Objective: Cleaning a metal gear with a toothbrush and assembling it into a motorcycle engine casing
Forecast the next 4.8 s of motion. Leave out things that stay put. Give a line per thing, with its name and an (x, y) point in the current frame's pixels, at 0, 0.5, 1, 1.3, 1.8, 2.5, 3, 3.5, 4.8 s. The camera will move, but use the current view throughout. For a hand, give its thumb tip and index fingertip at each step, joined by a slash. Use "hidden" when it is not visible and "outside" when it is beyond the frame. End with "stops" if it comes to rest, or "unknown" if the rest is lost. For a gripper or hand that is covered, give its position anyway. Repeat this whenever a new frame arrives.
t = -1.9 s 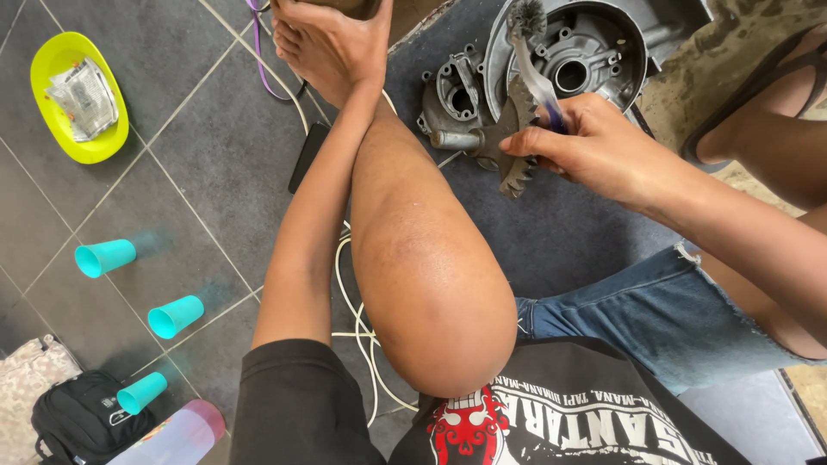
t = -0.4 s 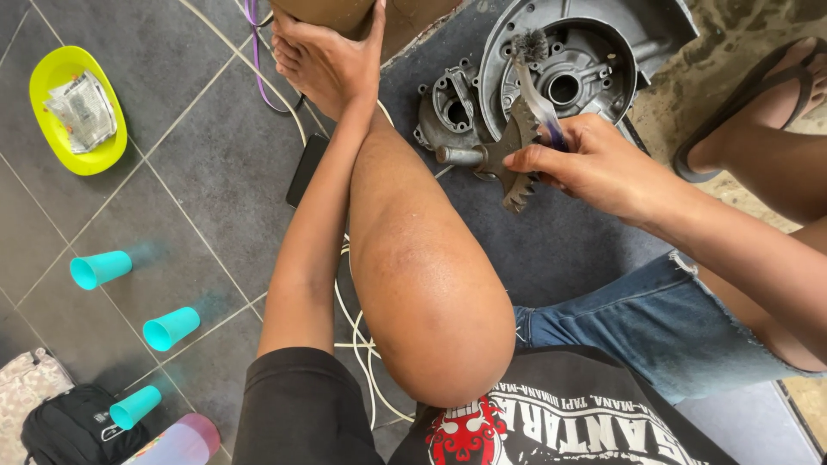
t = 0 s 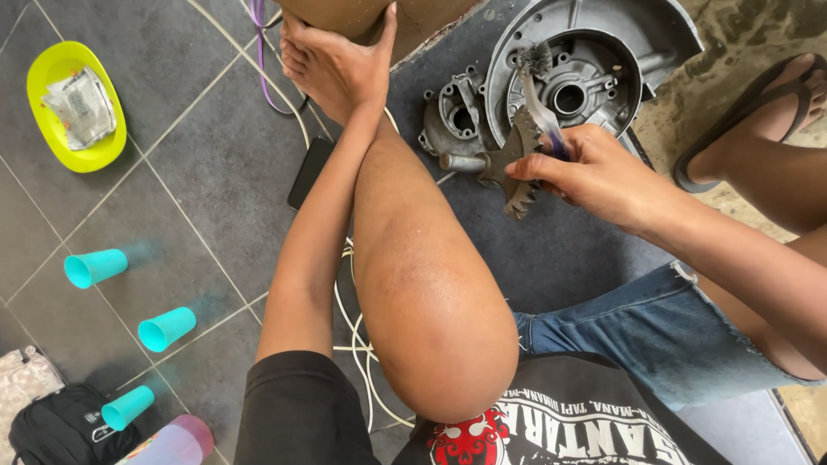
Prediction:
metal sector gear with shaft: (510, 160) (495, 161) (490, 154) (490, 156) (500, 148) (555, 169) (496, 197) (477, 121) (481, 47)
purple and clear toothbrush: (541, 114) (524, 115) (519, 105) (516, 108) (538, 91) (670, 95) outside outside outside
left hand: (396, 9)/(284, 8) (400, 13)/(280, 16) (403, 12)/(283, 12) (407, 24)/(292, 18) (402, 32)/(296, 6) (535, 237)/(566, 136) (487, 256)/(474, 199) (435, 177)/(389, 146) (437, 110)/(387, 90)
right hand: (508, 168)/(549, 186) (495, 169)/(524, 188) (489, 161)/(523, 181) (488, 165)/(522, 185) (503, 152)/(545, 158) (574, 184)/(608, 187) (708, 49)/(673, 6) outside outside

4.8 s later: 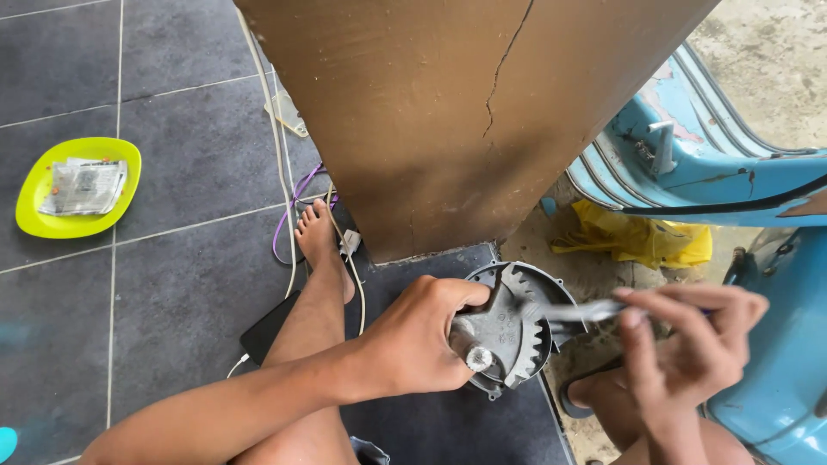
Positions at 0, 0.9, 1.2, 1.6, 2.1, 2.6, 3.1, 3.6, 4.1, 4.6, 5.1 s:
purple and clear toothbrush: (605, 310) (594, 321) (558, 336) (583, 321) (607, 292) (549, 337) (580, 310) (597, 297) (550, 329) (593, 292) (570, 310)
right hand: (626, 309)/(634, 296) (593, 325)/(601, 307) (565, 341)/(572, 323) (572, 327)/(581, 312) (609, 295)/(617, 285) (553, 341)/(556, 322) (578, 318)/(580, 304) (599, 305)/(608, 288) (555, 336)/(560, 318) (594, 300)/(605, 281) (575, 320)/(579, 298)

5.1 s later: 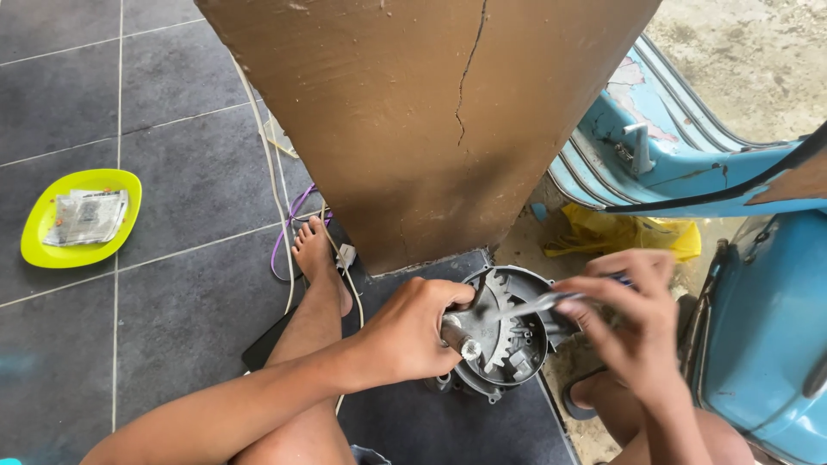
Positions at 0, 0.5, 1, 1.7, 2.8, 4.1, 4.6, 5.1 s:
metal sector gear with shaft: (482, 323) (482, 324) (480, 324) (479, 324) (492, 350) (488, 354) stops
purple and clear toothbrush: (553, 300) (535, 323) (572, 293) (557, 299) (545, 323) (542, 327) (569, 307) (631, 280)
left hand: (443, 343)/(436, 329) (446, 347)/(439, 332) (440, 344)/(432, 326) (439, 342)/(430, 326) (454, 363)/(442, 354) (449, 367)/(445, 361) stops
right hand: (559, 308)/(560, 287) (537, 334)/(538, 313) (577, 297)/(581, 283) (563, 306)/(567, 289) (555, 330)/(550, 311) (558, 323)/(564, 317) (583, 299)/(593, 297) (631, 266)/(607, 291)

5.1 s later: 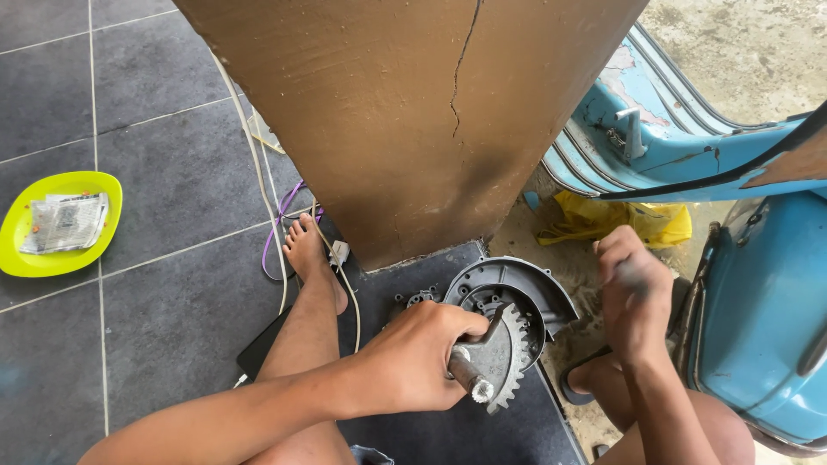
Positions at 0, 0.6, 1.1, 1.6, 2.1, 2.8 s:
metal sector gear with shaft: (492, 357) (481, 354) (492, 376) (494, 370) stops
purple and clear toothbrush: (629, 271) (545, 204) (512, 195) (502, 201) (519, 205) (471, 227)
left hand: (449, 372)/(444, 359) (447, 370)/(437, 352) (453, 400)/(452, 372) (482, 394)/(456, 372) (455, 387)/(456, 364) (467, 390)/(453, 366)
right hand: (630, 258)/(606, 284) (523, 192)/(528, 168) (495, 175)/(519, 145) (485, 181)/(515, 159) (512, 194)/(514, 192) (470, 200)/(488, 192)

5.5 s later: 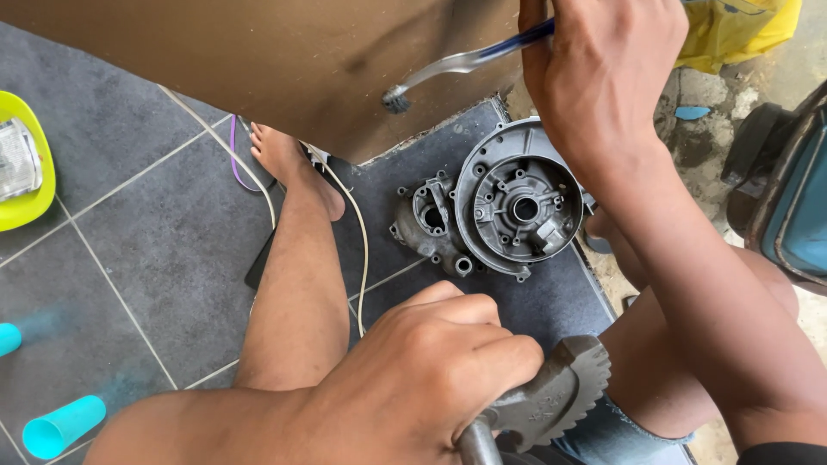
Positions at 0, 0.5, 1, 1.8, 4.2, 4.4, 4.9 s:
metal sector gear with shaft: (543, 403) (552, 390) (551, 344) (535, 375) (556, 366) (563, 372) (540, 373)
purple and clear toothbrush: (473, 58) (472, 69) (472, 79) hidden (438, 60) (441, 71) (443, 61)
left hand: (529, 435)/(472, 398) (480, 408)/(498, 383) (514, 365)/(494, 346) (486, 416)/(470, 380) (514, 393)/(500, 371) (522, 397)/(503, 371) (547, 406)/(472, 372)

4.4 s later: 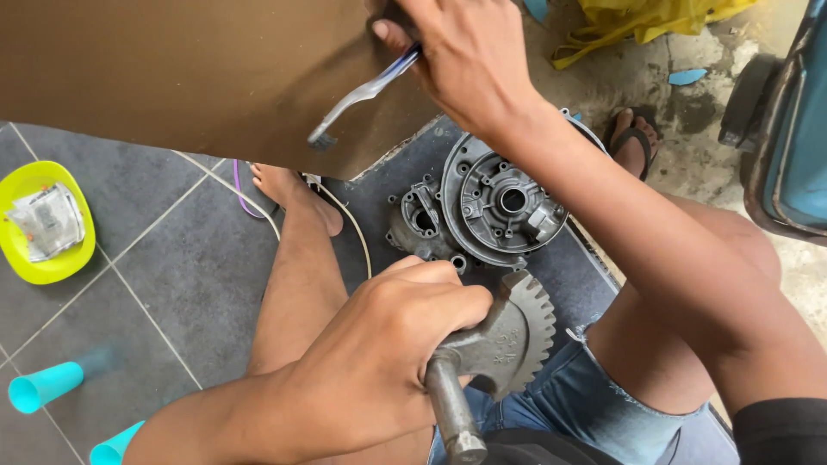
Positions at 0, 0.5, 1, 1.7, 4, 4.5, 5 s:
metal sector gear with shaft: (495, 345) (464, 347) (461, 350) (466, 363) (465, 348) (471, 356) (463, 342)
purple and clear toothbrush: (375, 85) (378, 75) (373, 73) (393, 97) hidden (380, 83) (402, 78)
left hand: (463, 374)/(433, 349) (471, 376)/(405, 353) (441, 384)/(394, 360) (427, 394)/(400, 368) (445, 387)/(395, 354) (432, 402)/(402, 365) (442, 384)/(396, 352)
right hand: (381, 21)/(404, 5) (385, 10)/(426, 9) (381, 15)/(410, 14) (411, 25)/(428, 25) unknown

